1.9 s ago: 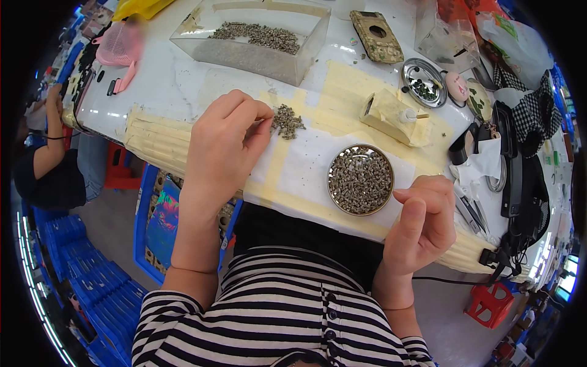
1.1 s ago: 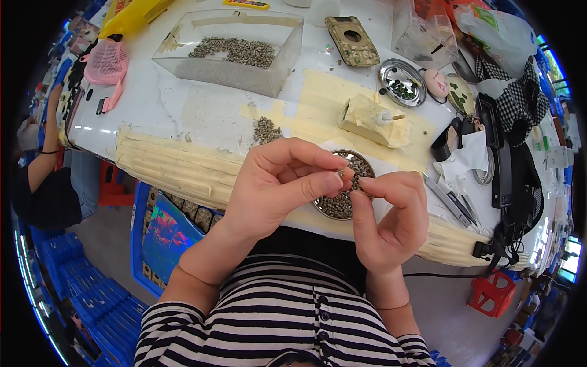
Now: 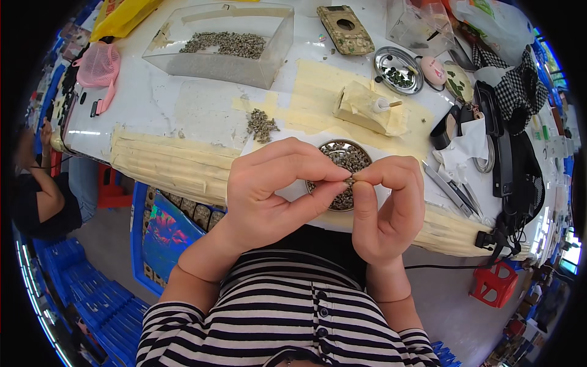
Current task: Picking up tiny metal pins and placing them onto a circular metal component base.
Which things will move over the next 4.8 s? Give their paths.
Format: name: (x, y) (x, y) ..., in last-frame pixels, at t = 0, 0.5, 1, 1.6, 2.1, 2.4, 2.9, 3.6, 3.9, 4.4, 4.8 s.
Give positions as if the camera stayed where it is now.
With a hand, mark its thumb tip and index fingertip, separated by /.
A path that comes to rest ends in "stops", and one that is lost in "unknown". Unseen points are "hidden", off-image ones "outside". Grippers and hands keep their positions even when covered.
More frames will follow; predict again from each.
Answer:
small round metal component: (350, 180) (351, 179) (348, 170) (351, 168) (360, 164) (361, 134) (350, 131) (353, 138) stops
glue applicator needle with wooden handle: (395, 104) (395, 104) (395, 104) (395, 104) (395, 104) (395, 104) (392, 103) (404, 133) (400, 132) (399, 132) (417, 103)
left hand: (331, 188)/(341, 173) (335, 185)/(342, 171) (331, 173)/(340, 158) (334, 173)/(344, 158) (340, 167)/(353, 153) (339, 137)/(351, 126) (332, 135)/(338, 125) (335, 144)/(344, 131) (337, 144)/(345, 132) (340, 145)/(344, 136) (329, 143)/(340, 131)
right hand: (350, 177)/(361, 177) (351, 176)/(355, 173) (353, 184)/(357, 171) (354, 182)/(363, 167) (351, 171)/(360, 162) (412, 135)/(419, 129) (398, 105)/(404, 100) (407, 125)/(409, 128) (404, 123)/(406, 128) (404, 122)/(406, 127) (415, 99)/(423, 103)

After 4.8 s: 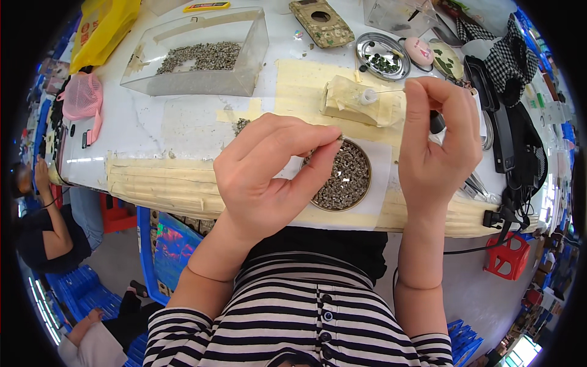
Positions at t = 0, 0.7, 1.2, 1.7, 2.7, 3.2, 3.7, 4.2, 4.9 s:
small round metal component: (340, 138) (343, 150) (343, 146) (338, 140) (344, 149) (348, 150) (343, 147) (339, 143) (345, 152)
glue applicator needle with wooden handle: (405, 90) (382, 95) stops
left hand: (318, 144)/(327, 131) (324, 154)/(335, 140) (323, 152)/(332, 138) (319, 148)/(326, 134) (319, 154)/(331, 142) (322, 154)/(335, 143) (323, 155)/(332, 142) (321, 147)/(327, 137) (324, 157)/(333, 145)
right hand: (401, 85)/(411, 89) (344, 150)/(346, 146) (333, 163)/(341, 143) (341, 161)/(348, 139) (336, 163)/(342, 147) (337, 163)/(348, 150) (331, 165)/(340, 148) (339, 165)/(350, 148) (338, 163)/(343, 151)

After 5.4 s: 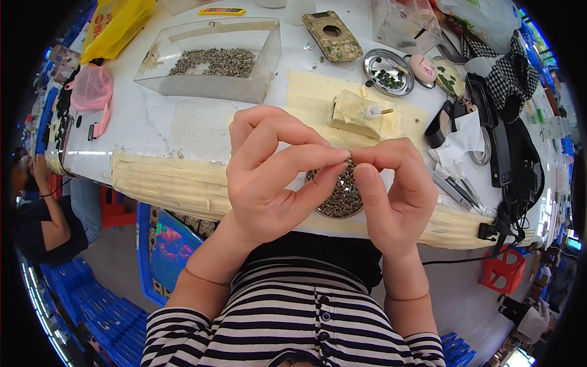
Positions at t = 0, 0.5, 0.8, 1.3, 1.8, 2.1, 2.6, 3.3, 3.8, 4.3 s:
left hand: (326, 163)/(336, 153) (325, 162)/(335, 153) (325, 164)/(335, 154) (327, 165)/(337, 154) (328, 168)/(339, 158) (326, 165)/(337, 154) (331, 170)/(341, 159) (330, 169)/(341, 160) (335, 171)/(342, 157) (330, 163)/(335, 153)
right hand: (349, 167)/(354, 157) (365, 168)/(362, 167) (369, 163)/(356, 161) (372, 167)/(360, 167) (369, 159)/(352, 161) (375, 169)/(360, 168) (381, 159)/(353, 161) (355, 163)/(355, 163) (355, 162)/(357, 163) (362, 167)/(364, 166)

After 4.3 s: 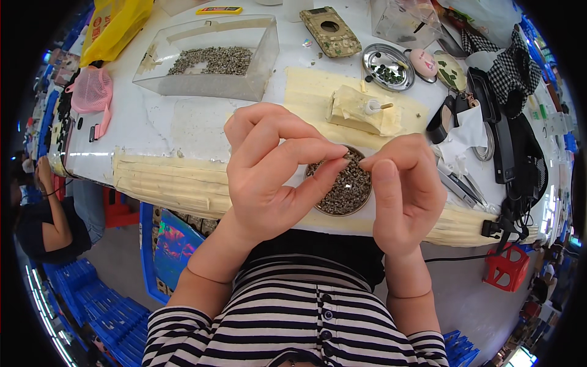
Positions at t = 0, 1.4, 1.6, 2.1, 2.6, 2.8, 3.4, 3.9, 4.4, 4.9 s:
right hand: (361, 164)/(363, 162) (355, 158)/(353, 157) (355, 158)/(353, 159) (354, 157)/(352, 158) (362, 165)/(357, 161) (360, 155)/(351, 155) (374, 158)/(356, 157) (366, 155)/(354, 157) (370, 154)/(356, 157) (362, 155)/(351, 159)

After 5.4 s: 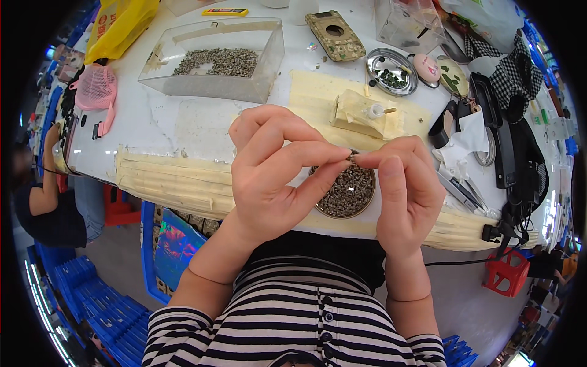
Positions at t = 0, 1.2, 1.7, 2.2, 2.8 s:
right hand: (371, 161)/(360, 160) (356, 159)/(360, 159) stops

